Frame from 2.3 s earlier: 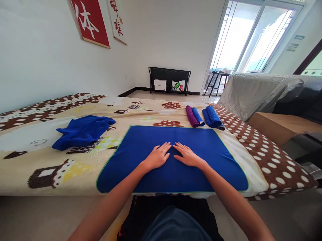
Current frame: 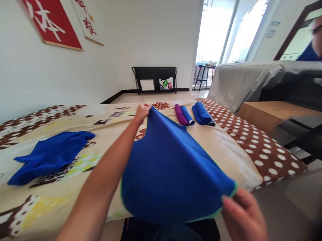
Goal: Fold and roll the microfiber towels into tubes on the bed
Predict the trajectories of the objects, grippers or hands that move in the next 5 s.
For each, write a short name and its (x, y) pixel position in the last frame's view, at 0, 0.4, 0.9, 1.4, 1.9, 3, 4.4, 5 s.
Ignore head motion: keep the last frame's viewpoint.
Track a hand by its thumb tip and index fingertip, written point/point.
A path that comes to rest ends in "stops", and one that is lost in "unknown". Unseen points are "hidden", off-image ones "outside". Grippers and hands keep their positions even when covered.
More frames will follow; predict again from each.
blue towel with green trim: (171, 167) (156, 107) (155, 109) (156, 144) (158, 163) (160, 167) stops
left hand: (154, 104)/(153, 104) (70, 57)/(66, 55) (88, 73)/(87, 75) (100, 162)/(102, 158) (100, 198)/(100, 191) (126, 191)/(124, 176) (142, 143)/(140, 138) (144, 189)/(151, 173)
right hand: (219, 198)/(214, 186) (255, 68)/(236, 66) (206, 74)/(207, 76) (209, 141)/(210, 145) (211, 173)/(216, 180) (187, 182)/(188, 167) (182, 139)/(184, 133) (191, 167)/(186, 157)

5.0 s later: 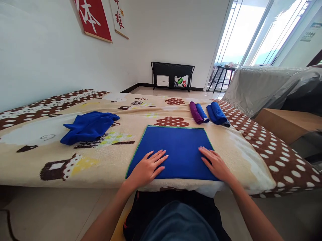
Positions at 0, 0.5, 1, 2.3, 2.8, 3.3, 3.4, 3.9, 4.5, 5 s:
left hand: (163, 167)/(169, 155) (129, 179)/(137, 172) (127, 170)/(129, 165) (154, 173)/(161, 166) (174, 170)/(179, 163) (157, 174)/(166, 166) (150, 175)/(158, 165) (131, 173)/(137, 166) (127, 169)/(130, 169) (153, 166)/(158, 161)
right hand: (205, 158)/(200, 148) (227, 180)/(220, 172) (226, 171)/(223, 172) (205, 173)/(198, 168) (185, 170)/(180, 165) (198, 177)/(189, 168) (204, 177)/(197, 167) (224, 176)/(218, 167) (231, 172)/(227, 170) (210, 167)/(207, 164)

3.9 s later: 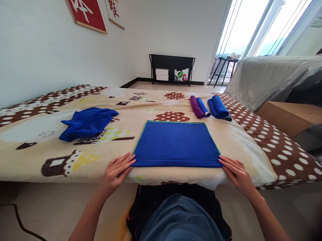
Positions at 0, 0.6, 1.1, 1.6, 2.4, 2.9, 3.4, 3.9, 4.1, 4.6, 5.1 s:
left hand: (130, 169)/(137, 161) (126, 165)/(129, 165) (152, 161)/(158, 157) (146, 169)/(152, 159) (140, 169)/(147, 158) (130, 164)/(135, 159) (128, 161)/(132, 161) (176, 164)/(183, 157) (171, 164)/(176, 157) (159, 159)/(161, 150) (175, 158)/(177, 150)
right hand: (225, 169)/(218, 161) (232, 166)/(228, 164) (210, 161)/(208, 158) (214, 167)/(211, 159) (213, 168)/(209, 157) (221, 164)/(218, 158) (225, 162)/(221, 161) (184, 164)/(177, 157) (191, 163)/(186, 156) (199, 159)/(197, 150) (181, 159)/(177, 151)

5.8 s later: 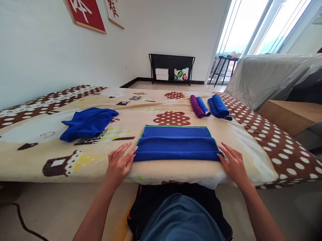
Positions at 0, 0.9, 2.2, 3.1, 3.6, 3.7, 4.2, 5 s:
left hand: (133, 156)/(138, 148) (127, 163)/(132, 154) (177, 152)/(179, 146) (174, 147)/(175, 139) (147, 139)/(148, 134) (143, 142)/(145, 136) (136, 157)/(143, 153) (173, 157)/(176, 147)
right hand: (219, 156)/(218, 147) (230, 162)/(225, 158) (181, 150)/(178, 145) (182, 146)/(180, 139) (205, 140)/(204, 135) (210, 144)/(208, 136) (220, 158)/(216, 152) (180, 159)/(176, 148)

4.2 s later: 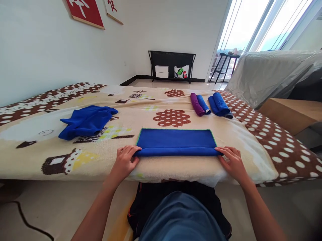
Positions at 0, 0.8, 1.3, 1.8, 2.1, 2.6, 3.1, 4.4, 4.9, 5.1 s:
blue towel with green trim: (177, 143) (176, 144) (177, 145) (177, 151) (177, 151) (177, 146) (177, 145) (210, 93) (211, 92) (206, 90)
left hand: (136, 156)/(142, 151) (173, 155)/(175, 145) (139, 155)/(145, 148) (135, 156)/(139, 156) (135, 153)/(141, 154) (172, 151)/(176, 144) (159, 152)/(157, 141) (190, 170)/(187, 162) (185, 160)/(182, 146) (182, 162)/(182, 144)
right hand: (220, 156)/(216, 150) (180, 157)/(176, 146) (215, 155)/(210, 146) (218, 157)/(214, 155) (218, 154)/(213, 154) (187, 155)/(182, 146) (201, 150)/(199, 140) unknown

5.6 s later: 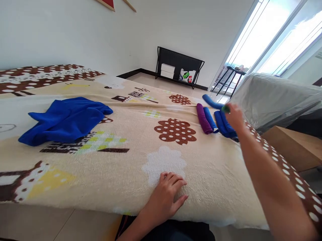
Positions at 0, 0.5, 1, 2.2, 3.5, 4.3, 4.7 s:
blue towel with green trim: (214, 104) (210, 118) stops
plain blue towel: (66, 120) (66, 120) (103, 135) (191, 186) (182, 167) (177, 163) (172, 160)
left hand: (187, 200)/(190, 188) (101, 125)/(94, 126) (120, 107)/(119, 108) (214, 170)/(208, 170) (106, 176)/(105, 164) (112, 137)/(108, 134) (123, 128)/(122, 126)
right hand: (227, 111)/(226, 106) (226, 138)/(226, 127) (222, 140)/(219, 135) (217, 175)/(217, 174) (272, 189)/(266, 184) (239, 153)/(236, 152) (227, 146)/(229, 145)

